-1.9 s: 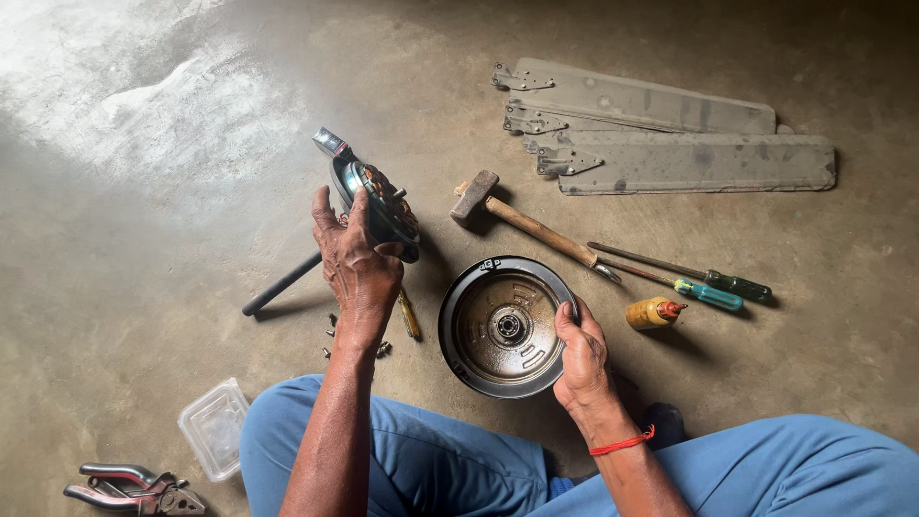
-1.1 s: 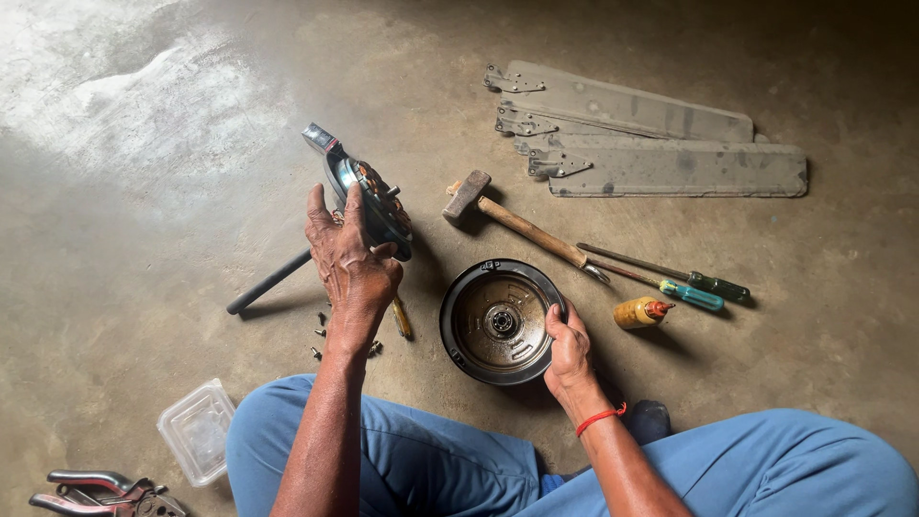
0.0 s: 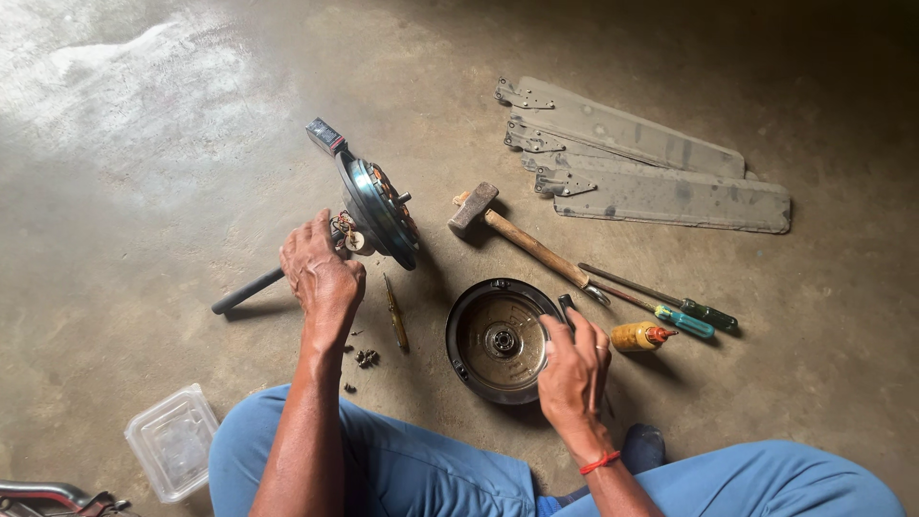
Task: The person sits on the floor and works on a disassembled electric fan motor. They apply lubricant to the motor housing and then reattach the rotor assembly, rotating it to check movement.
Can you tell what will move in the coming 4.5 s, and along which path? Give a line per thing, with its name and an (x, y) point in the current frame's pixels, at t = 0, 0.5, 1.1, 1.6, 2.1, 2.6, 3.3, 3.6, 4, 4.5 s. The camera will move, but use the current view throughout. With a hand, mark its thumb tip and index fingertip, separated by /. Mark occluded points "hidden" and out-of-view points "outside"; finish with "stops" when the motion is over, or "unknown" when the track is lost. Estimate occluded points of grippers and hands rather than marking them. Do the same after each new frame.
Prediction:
fan motor assembly with rod: (373, 215) (373, 215) (373, 215) (381, 214) (382, 219) (381, 216) (377, 241) (386, 252) (392, 238) (439, 265)
left hand: (336, 267)/(321, 214) (342, 265)/(333, 213) (341, 256)/(335, 209) (344, 264)/(338, 213) (344, 253)/(347, 238) (345, 247)/(346, 233) (357, 262)/(351, 246) (371, 267)/(370, 251) (375, 261)/(374, 261) (412, 273)/(399, 276)
right hand: (552, 348)/(545, 318) (547, 353)/(515, 324) (570, 330)/(553, 322) (571, 334)/(567, 326) (568, 342)/(572, 325) (557, 345)/(559, 333) (520, 333)/(528, 299) (484, 292)/(503, 250) (499, 262)/(502, 230) (492, 295)/(515, 251)

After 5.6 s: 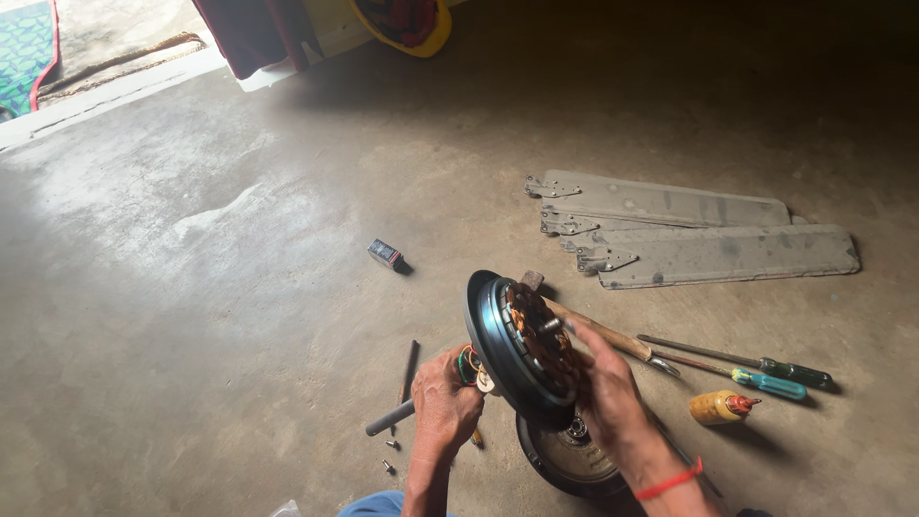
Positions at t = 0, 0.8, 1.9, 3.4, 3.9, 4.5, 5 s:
fan motor assembly with rod: (520, 349) (494, 337) (505, 348) (481, 341) (468, 343) (471, 343) (481, 348)
left hand: (494, 361)/(488, 358) (455, 375)/(456, 359) (480, 369)/(469, 359) (456, 358)/(451, 349) (450, 354)/(442, 367) (442, 361)/(443, 358) (436, 375)/(440, 368)
right hand: (597, 364)/(567, 318) (560, 392)/(553, 369) (548, 361)/(546, 344) (537, 419)/(533, 401) (540, 411)/(529, 401) (529, 417)/(522, 404) (550, 392)/(553, 368)

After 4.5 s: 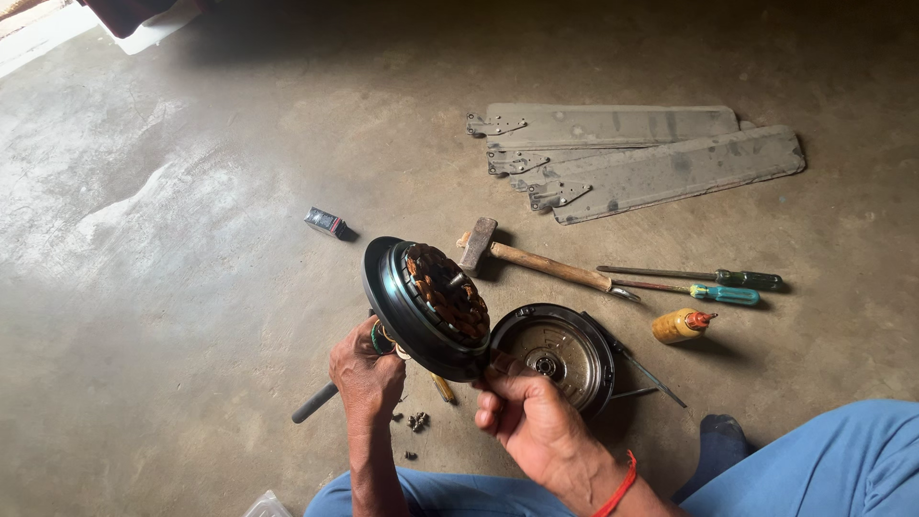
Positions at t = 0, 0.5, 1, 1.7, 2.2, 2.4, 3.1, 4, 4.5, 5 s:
fan motor assembly with rod: (427, 309) (438, 312) (441, 322) (472, 334) (545, 351) (603, 377) (608, 402) (578, 427) (599, 442) (564, 436)
left hand: (399, 331)/(399, 328) (393, 347)/(398, 338) (404, 338)/(402, 346) (414, 351)/(418, 352) (494, 367)/(488, 368) (566, 388)/(559, 393) (568, 399)/(563, 408) (504, 441)/(504, 436) (508, 448)/(502, 453) (493, 454)/(490, 465)
right hand: (494, 377)/(486, 364) (513, 349)/(516, 322) (480, 347)/(513, 251) (492, 391)/(514, 264) (597, 373)/(569, 342) (645, 370)/(611, 348) (660, 376)/(618, 352) (717, 358)/(622, 304) (700, 418)/(590, 316) (717, 379)/(624, 307)

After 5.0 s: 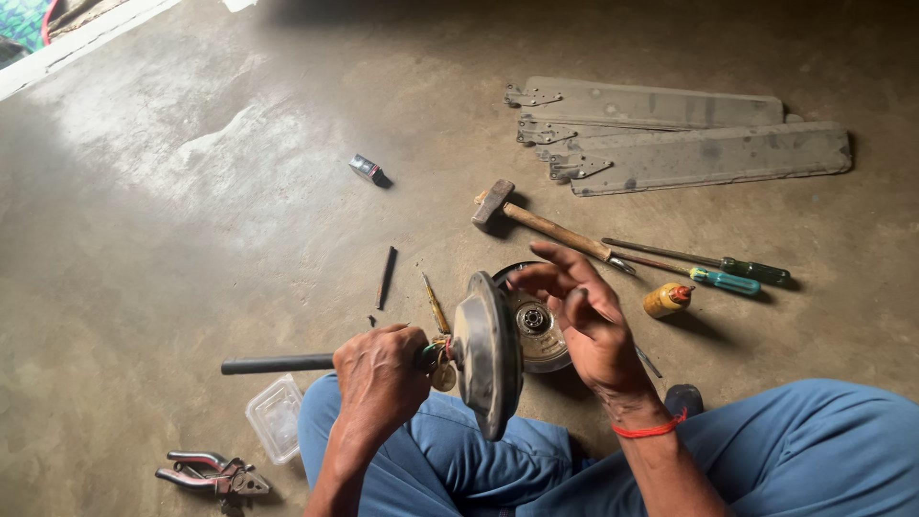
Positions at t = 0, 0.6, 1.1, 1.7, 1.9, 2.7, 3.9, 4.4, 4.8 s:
fan motor assembly with rod: (484, 355) (479, 364) (478, 366) (474, 364) (476, 366) (474, 369) (446, 394) (446, 415) (448, 416)
left hand: (422, 355)/(417, 361) (419, 367)/(418, 367) (422, 363)/(416, 368) (419, 365)/(408, 374) (421, 364)/(412, 371) (420, 370)/(411, 378) (385, 416)/(393, 399) (392, 427)/(394, 414) (394, 428)/(395, 422)
right hand: (560, 299)/(532, 248) (492, 348)/(485, 260) (527, 303)/(494, 260) (481, 388)/(482, 251) (518, 325)/(506, 243) (490, 362)/(484, 270) (488, 381)/(492, 349) (483, 399)/(491, 373) (481, 404)/(491, 378)

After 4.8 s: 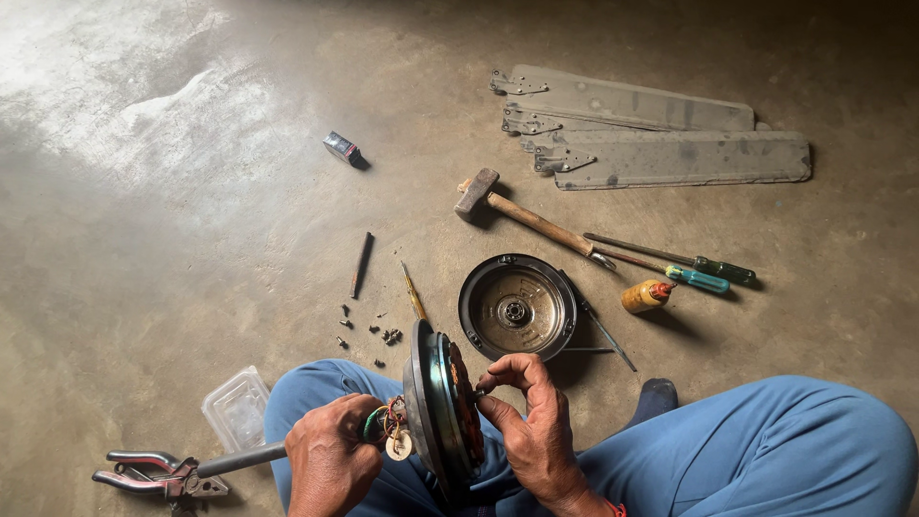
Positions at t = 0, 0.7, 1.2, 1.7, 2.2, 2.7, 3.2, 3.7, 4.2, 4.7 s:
fan motor assembly with rod: (439, 412) (442, 413) (432, 388) (429, 317) (418, 276) (402, 246) (403, 236) (407, 245) (402, 244) (409, 240)
left hand: (381, 424)/(381, 418) (380, 430)/(384, 418) (368, 401)/(371, 400) (366, 334)/(378, 316) (368, 289)/(369, 274) (362, 267)/(362, 261) (361, 270)/(367, 258) (366, 272)/(371, 264) (366, 280)/(369, 267) (370, 282)/(370, 262)
right hand: (476, 400)/(486, 373) (481, 401)/(490, 371) (501, 388)/(508, 365) (538, 344)/(545, 326) (537, 307)/(542, 291) (543, 306)/(548, 292) (546, 312)/(554, 296) (542, 320)/(550, 304) (602, 333)/(628, 325) (635, 336)/(682, 319)

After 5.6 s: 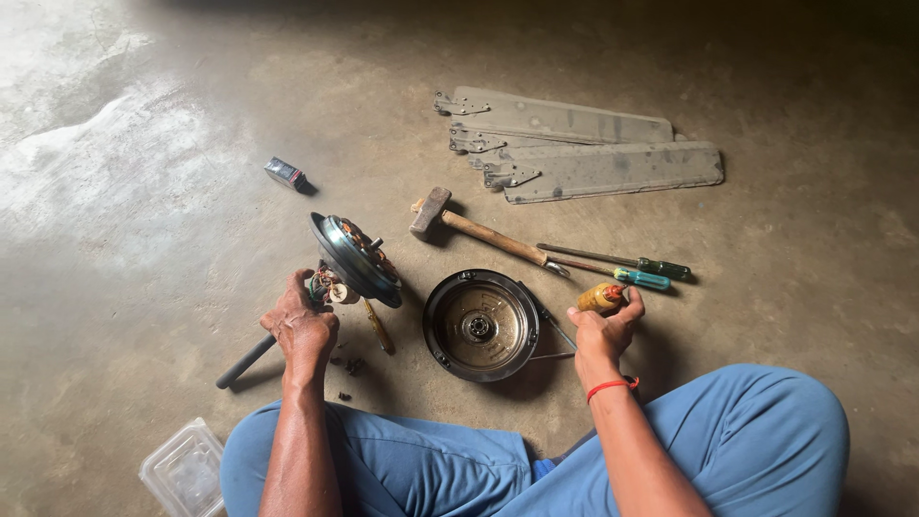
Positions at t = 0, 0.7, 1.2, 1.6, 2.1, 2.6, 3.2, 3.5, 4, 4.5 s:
round black motor housing cover: (481, 325) (481, 325) (481, 325) (480, 325) (484, 323) (482, 321) (511, 311) (513, 309) (512, 311) (501, 309)
yellow oil bottle with red nozzle: (600, 299) (574, 284) (543, 272) (548, 285) (538, 286) (535, 282) (571, 278) (583, 283) (558, 282) (531, 290)
left hand: (319, 311)/(309, 272) (322, 315)/(311, 266) (389, 340)/(371, 319) (423, 342)/(419, 332) (436, 343)/(431, 328) (438, 341)/(431, 319) (453, 333)/(449, 308) stops
right hand: (576, 314)/(628, 288) (561, 296)/(595, 264) (537, 288)/(554, 233) (538, 301)/(560, 247) (529, 302)/(547, 250) (526, 299)/(544, 245) (557, 298)/(589, 247) (568, 300)/(603, 249) (549, 302)/(575, 250) (534, 303)/(523, 262)

